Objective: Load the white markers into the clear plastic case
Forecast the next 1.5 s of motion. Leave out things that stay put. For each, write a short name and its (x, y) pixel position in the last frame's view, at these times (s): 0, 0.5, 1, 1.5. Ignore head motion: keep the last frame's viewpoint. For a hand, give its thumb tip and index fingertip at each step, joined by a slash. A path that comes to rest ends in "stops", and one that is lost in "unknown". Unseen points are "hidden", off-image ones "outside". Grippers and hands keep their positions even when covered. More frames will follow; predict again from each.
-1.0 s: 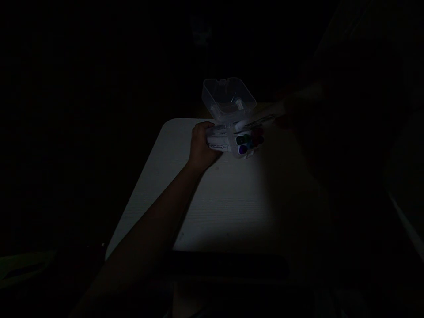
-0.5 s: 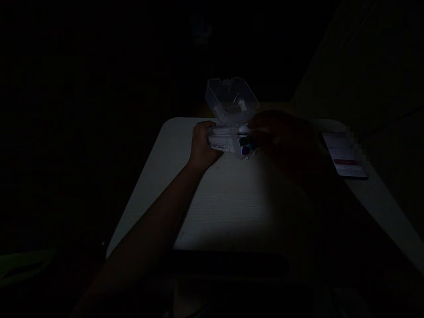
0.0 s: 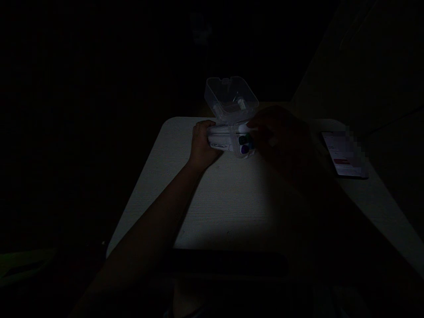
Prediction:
right hand: (252, 133)/(243, 129) (252, 132)/(239, 130) (248, 130)/(240, 128) (256, 124)/(246, 122)

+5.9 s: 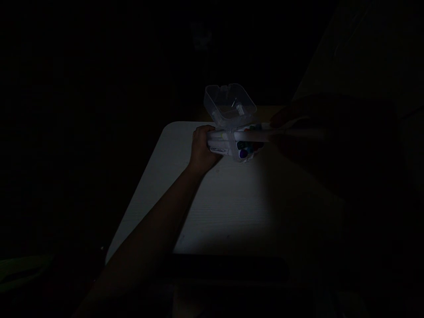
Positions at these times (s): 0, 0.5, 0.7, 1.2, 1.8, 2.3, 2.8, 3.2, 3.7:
white marker with yellow cap: hidden (242, 136) (236, 137) (234, 137) (231, 138) (229, 138) (226, 138) stops

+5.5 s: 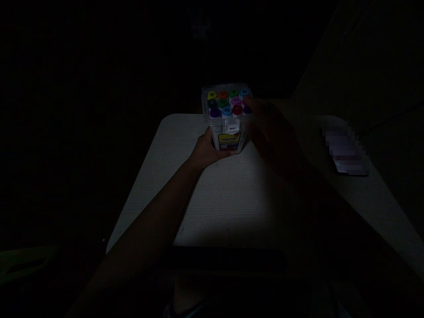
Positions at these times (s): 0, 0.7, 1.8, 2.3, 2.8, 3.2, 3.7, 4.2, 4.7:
clear plastic marker case: (229, 121) (234, 129) (235, 128) (235, 129) (234, 127) (234, 124) stops
white marker with orange cap: (223, 96) (232, 101) (233, 100) (233, 101) (232, 100) hidden hidden hidden hidden
white marker with yellow cap: (212, 97) (222, 100) (223, 100) (223, 100) (222, 99) hidden hidden hidden hidden
left hand: (237, 154)/(226, 131) (238, 166)/(233, 147) stops
right hand: (251, 125)/(235, 100) (255, 122)/(254, 92) (252, 124)/(244, 80) (249, 125)/(242, 80) (254, 122)/(249, 115) (251, 127)/(246, 87) (250, 125)/(234, 96) (248, 123)/(225, 96) (247, 126)/(224, 124)

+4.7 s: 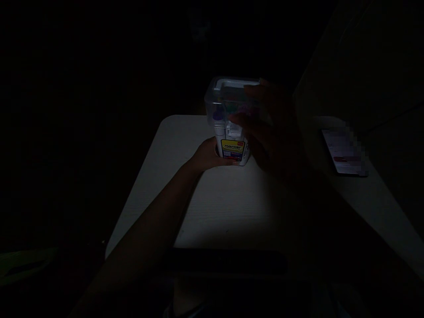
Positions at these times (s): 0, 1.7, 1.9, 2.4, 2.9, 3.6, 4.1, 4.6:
right hand: (247, 128)/(224, 126) (252, 134)/(230, 108) (250, 133)/(236, 103) (248, 122)/(237, 104) (245, 115)/(231, 104) (249, 113)/(231, 102) (287, 116)/(289, 87) (275, 137)/(272, 131)

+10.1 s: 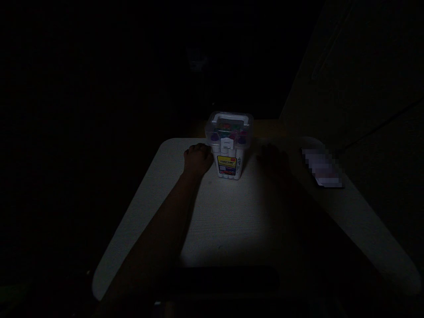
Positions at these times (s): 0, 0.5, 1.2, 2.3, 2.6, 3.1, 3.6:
left hand: (210, 155)/(209, 150) (209, 155)/(209, 151) (210, 155)/(209, 151) (210, 155)/(209, 151) (210, 156)/(209, 151) (210, 156)/(210, 152) (201, 150)/(212, 147)

